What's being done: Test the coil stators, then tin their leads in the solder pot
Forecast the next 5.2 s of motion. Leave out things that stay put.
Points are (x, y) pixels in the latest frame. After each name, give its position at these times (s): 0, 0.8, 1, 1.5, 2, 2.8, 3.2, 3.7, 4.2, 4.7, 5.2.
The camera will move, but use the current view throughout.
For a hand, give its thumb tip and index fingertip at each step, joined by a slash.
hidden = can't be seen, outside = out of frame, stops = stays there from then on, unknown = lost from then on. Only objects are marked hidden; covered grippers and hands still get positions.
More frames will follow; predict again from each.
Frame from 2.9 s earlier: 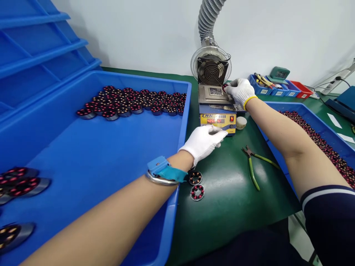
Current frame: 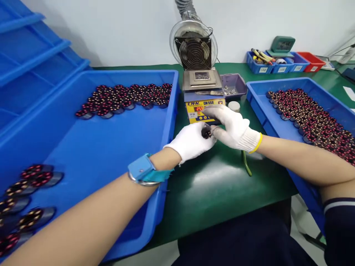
copper-wound coil stator: (207, 132) (213, 127) (209, 119) (205, 114) (210, 123) (214, 113) (214, 111) (216, 98) (204, 56) (203, 60) (195, 87)
left hand: (215, 138)/(210, 137) (219, 128)/(213, 125) (214, 122)/(207, 118) (212, 117)/(202, 113) (214, 132)/(216, 108) (217, 134)/(215, 119) (221, 129)/(208, 136) (220, 131)/(218, 135) (226, 144)/(218, 150) (226, 146)/(218, 153) (204, 107)/(199, 104)
right hand: (214, 127)/(203, 110) (220, 133)/(202, 112) (217, 131)/(207, 105) (215, 123)/(211, 105) (213, 127)/(213, 121) (215, 112)/(218, 111) (214, 113)/(219, 111) (216, 98)/(222, 97) (205, 60)/(208, 57) (206, 67)/(208, 60) (196, 86)/(203, 84)

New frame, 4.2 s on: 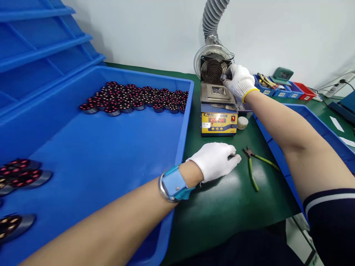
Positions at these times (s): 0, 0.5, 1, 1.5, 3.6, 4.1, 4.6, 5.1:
copper-wound coil stator: (225, 77) (222, 79) (218, 102) (223, 119) (230, 83) (227, 86) (228, 82) (231, 114)
left hand: (240, 157)/(230, 162) (239, 158)/(229, 165) (225, 121)/(218, 117) (225, 124)/(222, 123) (229, 139)/(226, 138) (226, 163)/(210, 160) (232, 154)/(220, 151) (231, 135)/(225, 129)
right hand: (224, 80)/(226, 77) (223, 85)/(225, 79) (218, 101)/(223, 100) (218, 114)/(226, 119) (229, 80)/(230, 84) (227, 86)/(230, 89) (229, 80)/(232, 84) (229, 116)/(234, 120)

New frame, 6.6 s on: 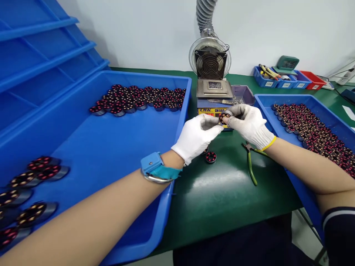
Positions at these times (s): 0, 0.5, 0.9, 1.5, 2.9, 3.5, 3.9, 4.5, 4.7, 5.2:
copper-wound coil stator: (225, 117) (221, 121) (221, 120) (220, 119) (276, 107) (304, 126) hidden hidden hidden hidden
red-wound coil stator: (210, 157) (210, 157) (210, 157) (210, 157) (210, 157) (213, 153) (216, 146) (221, 132) (221, 133) (224, 127)
left hand: (225, 127)/(219, 123) (222, 128)/(215, 128) (220, 127)/(215, 130) (219, 127)/(214, 126) (223, 163)/(214, 141) (220, 160)/(215, 152) (229, 145)/(225, 134) (227, 138)/(223, 129) (225, 137)/(221, 130) (223, 141)/(225, 119)
right hand: (222, 119)/(226, 117) (217, 124)/(223, 120) (218, 124)/(223, 120) (213, 123)/(220, 120) (273, 106)/(273, 107) (295, 129)/(299, 125) (228, 146)/(209, 135) (223, 139)/(218, 126) (227, 135)/(229, 132) (228, 133)/(220, 120)

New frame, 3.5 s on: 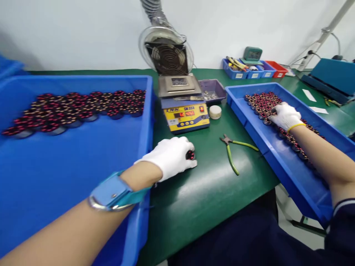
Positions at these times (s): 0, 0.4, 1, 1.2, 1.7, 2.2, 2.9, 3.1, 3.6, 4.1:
red-wound coil stator: (190, 155) (191, 147) (193, 132) (193, 132) (195, 126) (198, 123) (192, 121) (193, 119) (197, 117) (179, 65)
left hand: (198, 160)/(193, 153) (201, 144)/(197, 133) (198, 137)/(194, 128) (197, 137)/(193, 130) (196, 141)/(193, 118) (197, 137)/(192, 143) (204, 132)/(189, 135) (191, 123)/(188, 126) (169, 106)/(180, 127) (199, 130)/(190, 144)
right hand: (267, 116)/(270, 112) (202, 145)/(179, 138) (196, 138)/(188, 126) (200, 134)/(202, 130) (200, 131)/(190, 119) (201, 125)/(195, 112) (192, 124)/(189, 118) (193, 121)/(190, 116) (198, 121)/(193, 111) (180, 70)/(180, 62)

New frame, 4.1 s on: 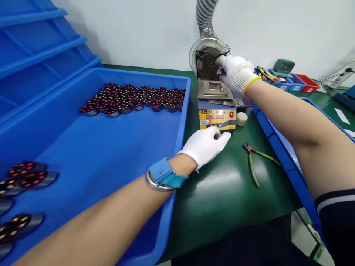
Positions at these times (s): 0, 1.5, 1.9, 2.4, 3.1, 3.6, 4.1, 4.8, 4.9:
red-wound coil stator: (220, 72) (209, 112) (227, 84) (224, 80) (226, 74) (287, 116) hidden hidden hidden
copper-wound coil stator: (207, 155) (207, 155) (211, 155) (216, 155) (216, 156) (214, 152) (221, 136) (222, 129) (221, 130)
left hand: (232, 134)/(220, 145) (217, 122)/(213, 125) (229, 151)/(213, 134) (217, 161)/(215, 156) (220, 165)/(216, 153) (218, 158)/(216, 153) (238, 147)/(229, 138) (231, 134)/(225, 126) (231, 133)/(223, 125)

